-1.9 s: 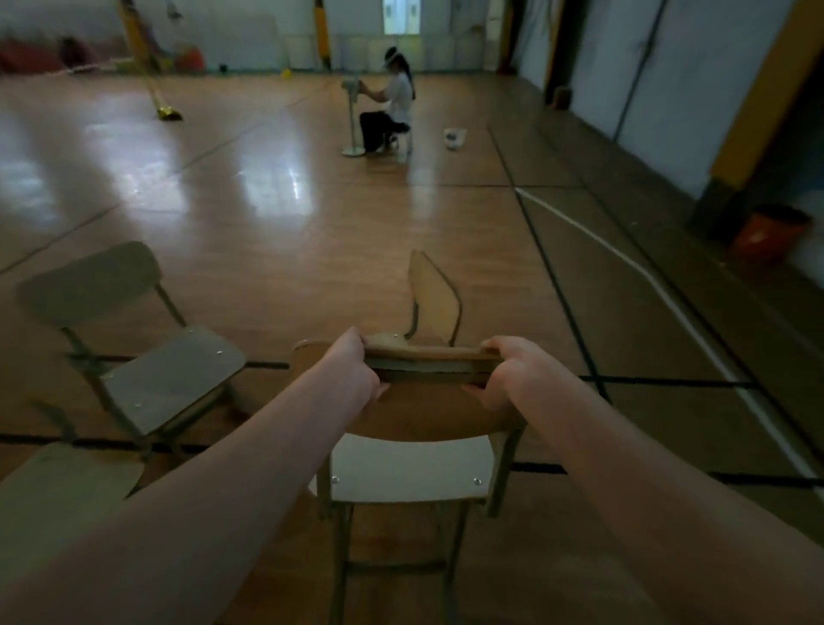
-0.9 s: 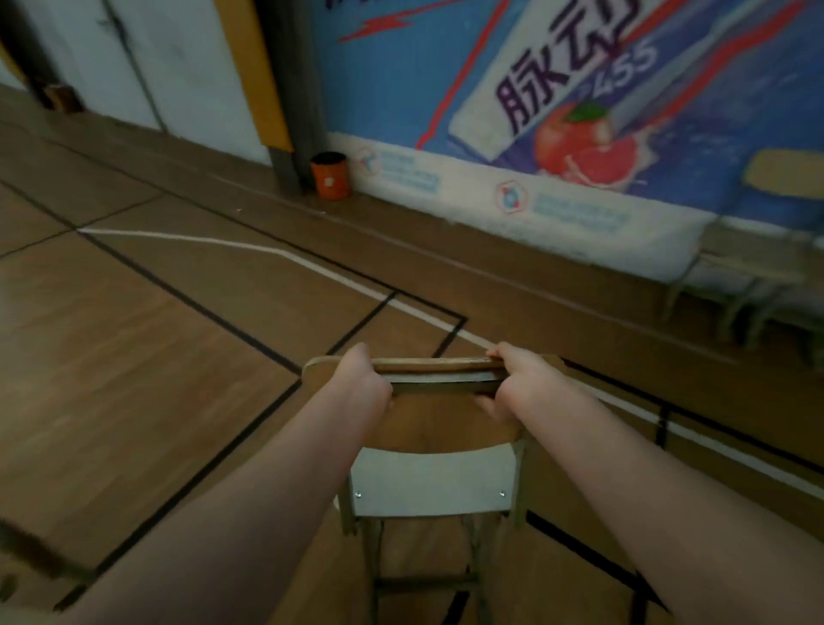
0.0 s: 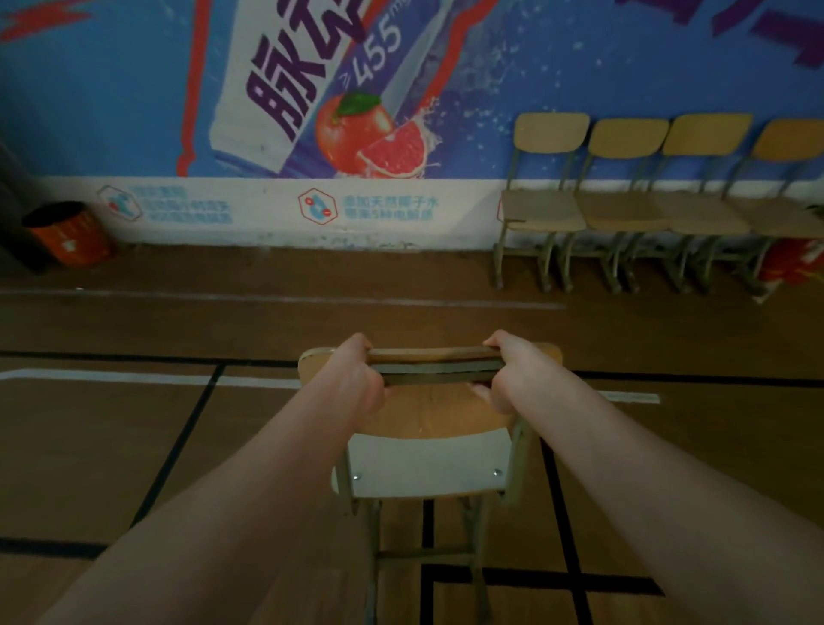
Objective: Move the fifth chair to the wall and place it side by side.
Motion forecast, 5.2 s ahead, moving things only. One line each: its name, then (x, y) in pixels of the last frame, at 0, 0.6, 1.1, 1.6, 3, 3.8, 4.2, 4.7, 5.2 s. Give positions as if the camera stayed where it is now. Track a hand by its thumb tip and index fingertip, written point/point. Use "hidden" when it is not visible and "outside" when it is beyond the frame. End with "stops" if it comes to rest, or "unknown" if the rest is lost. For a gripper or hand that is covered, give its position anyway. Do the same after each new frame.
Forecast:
wooden school chair with pale seat: (429, 436) (435, 288) (450, 223) (449, 185) (447, 160) (439, 178) (436, 181) (439, 182) (422, 179)
left hand: (389, 343)/(383, 356) (415, 215)/(409, 227) (434, 171)/(428, 184) (436, 142)/(429, 156) (437, 137)/(433, 143) (426, 179)/(423, 180) (417, 178)/(406, 194) (416, 179)/(408, 194) (386, 165)/(382, 175)
right hand: (476, 341)/(481, 353) (477, 224)/(484, 241) (482, 174)/(486, 181) (476, 145)/(480, 152) (469, 141)/(472, 153) (460, 175)/(461, 188) (460, 182)/(461, 195) (462, 177)/(470, 190) (430, 177)/(431, 190)

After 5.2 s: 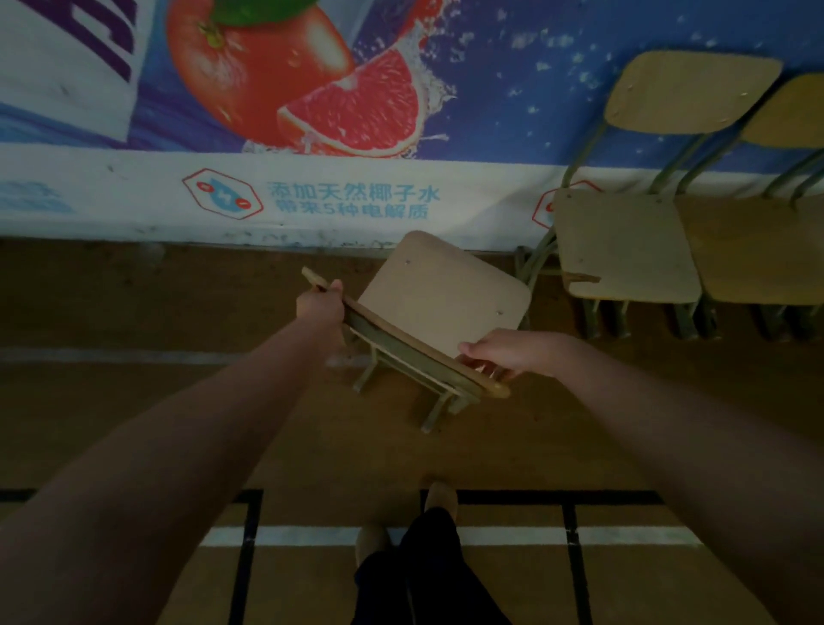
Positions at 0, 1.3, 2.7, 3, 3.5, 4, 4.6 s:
wooden school chair with pale seat: (431, 322) (464, 345) (460, 318) (481, 303) (502, 264) (490, 235) (530, 190)
left hand: (338, 280)/(331, 290) (330, 380)/(342, 387) (449, 387)/(384, 395) (463, 380)/(401, 371) (414, 240)/(406, 210) (397, 156)/(426, 136) (468, 99)/(495, 96)
right hand: (457, 344)/(456, 367) (460, 286)/(449, 294) (333, 323)/(302, 335) (352, 284)/(331, 298) (494, 146)/(481, 141) (540, 129)/(528, 109) (595, 107)/(587, 94)

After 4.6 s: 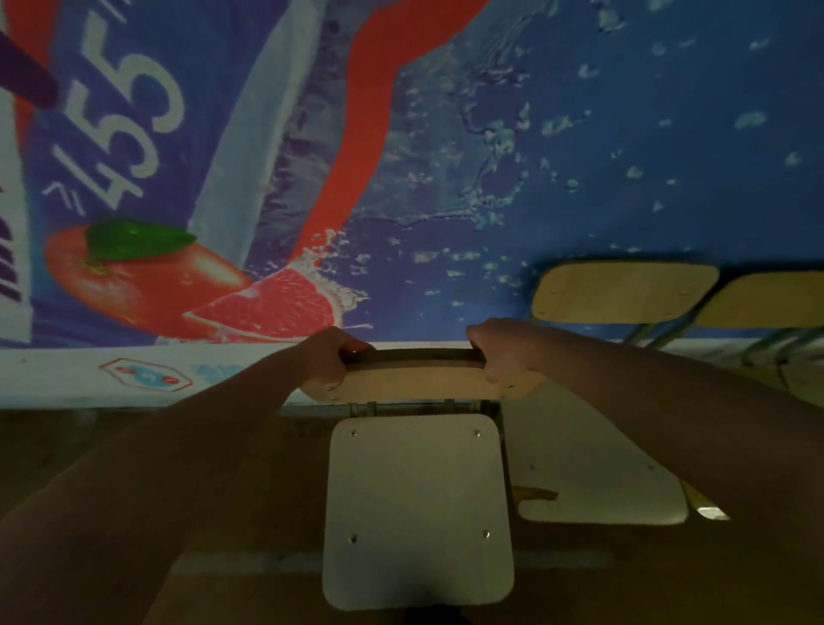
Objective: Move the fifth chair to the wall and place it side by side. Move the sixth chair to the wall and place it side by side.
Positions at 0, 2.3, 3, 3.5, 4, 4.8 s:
wooden school chair with pale seat: (417, 470) (409, 384) (429, 385) (430, 378) (413, 369) hidden
left hand: (332, 366)/(372, 350) (344, 292)/(367, 321) (372, 296)/(383, 320) (370, 297)/(385, 325) (406, 257)/(405, 260) unknown
right hand: (487, 369)/(477, 351) (453, 303)/(448, 321) (476, 301)/(468, 320) (474, 299)/(469, 320) (478, 283)/(477, 289) unknown

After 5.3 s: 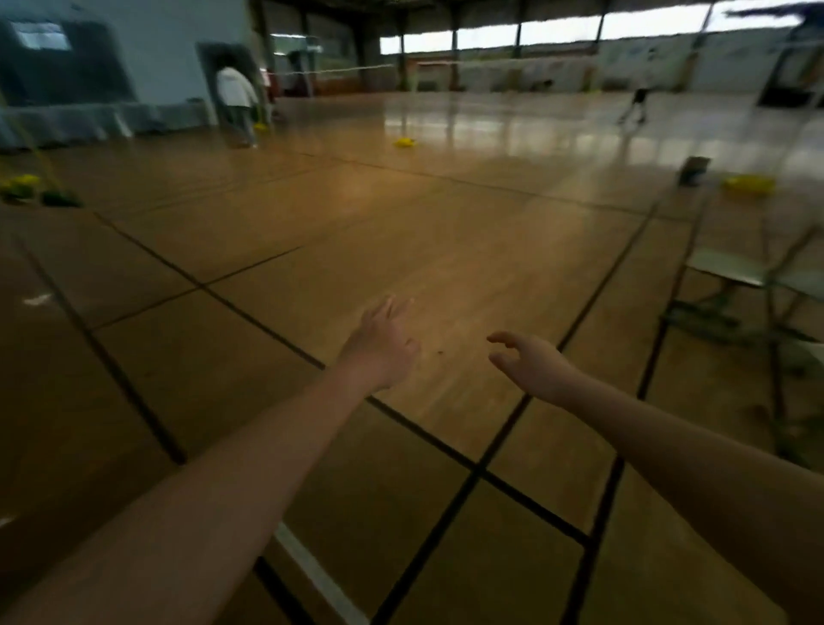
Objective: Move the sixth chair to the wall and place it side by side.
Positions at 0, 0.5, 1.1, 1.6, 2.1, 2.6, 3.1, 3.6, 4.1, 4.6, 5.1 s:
left hand: (418, 332)/(409, 294) (538, 295)/(538, 272) (754, 276)/(755, 254) (750, 242)/(748, 226) (801, 222)/(800, 211) outside outside outside outside outside outside
right hand: (489, 350)/(488, 335) (653, 335)/(663, 325) outside outside outside outside outside outside outside outside outside

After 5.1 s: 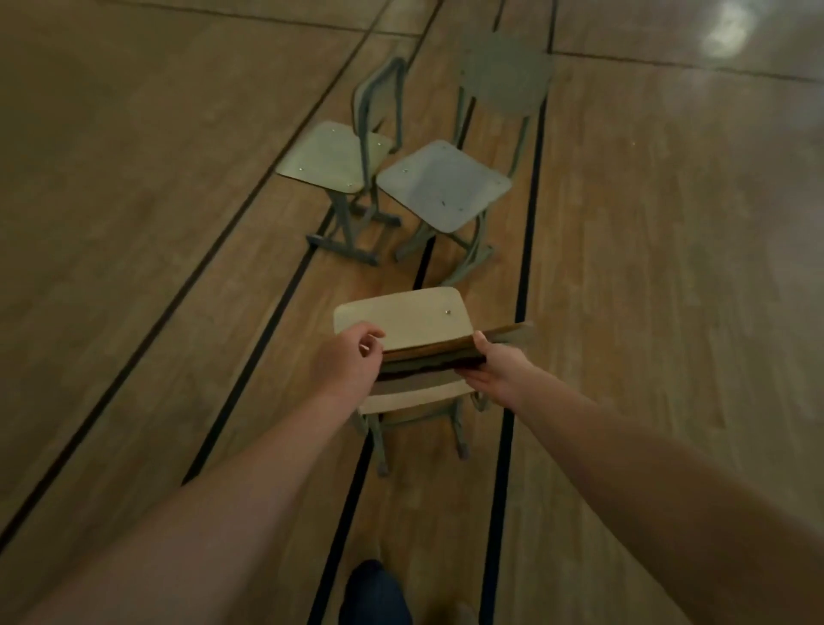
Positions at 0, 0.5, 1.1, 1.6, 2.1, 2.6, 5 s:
wooden school chair with cream seat: (412, 361) (414, 338) (407, 321) (402, 309) (404, 305) (402, 306) hidden
left hand: (380, 341)/(387, 338) (367, 232)/(378, 274) (366, 195)/(367, 206) (359, 171)/(361, 183) stops
right hand: (469, 338)/(469, 349) (443, 238)/(447, 258) (425, 185)/(431, 203) (416, 164)/(417, 184) (415, 158)/(421, 183) (414, 158)/(419, 183) unknown

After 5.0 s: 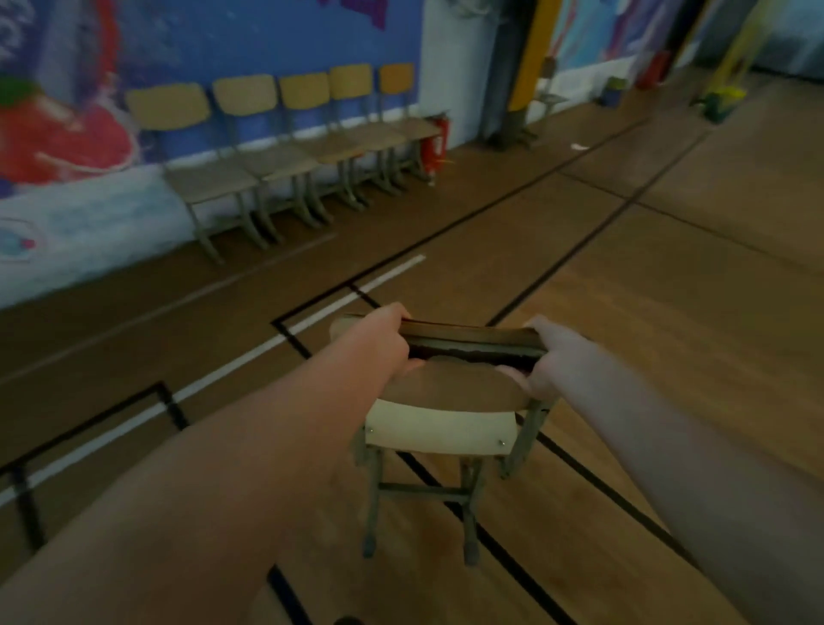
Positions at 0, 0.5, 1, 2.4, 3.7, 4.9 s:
wooden school chair with cream seat: hidden (299, 311) (230, 248) (110, 152) (76, 145) (79, 152)

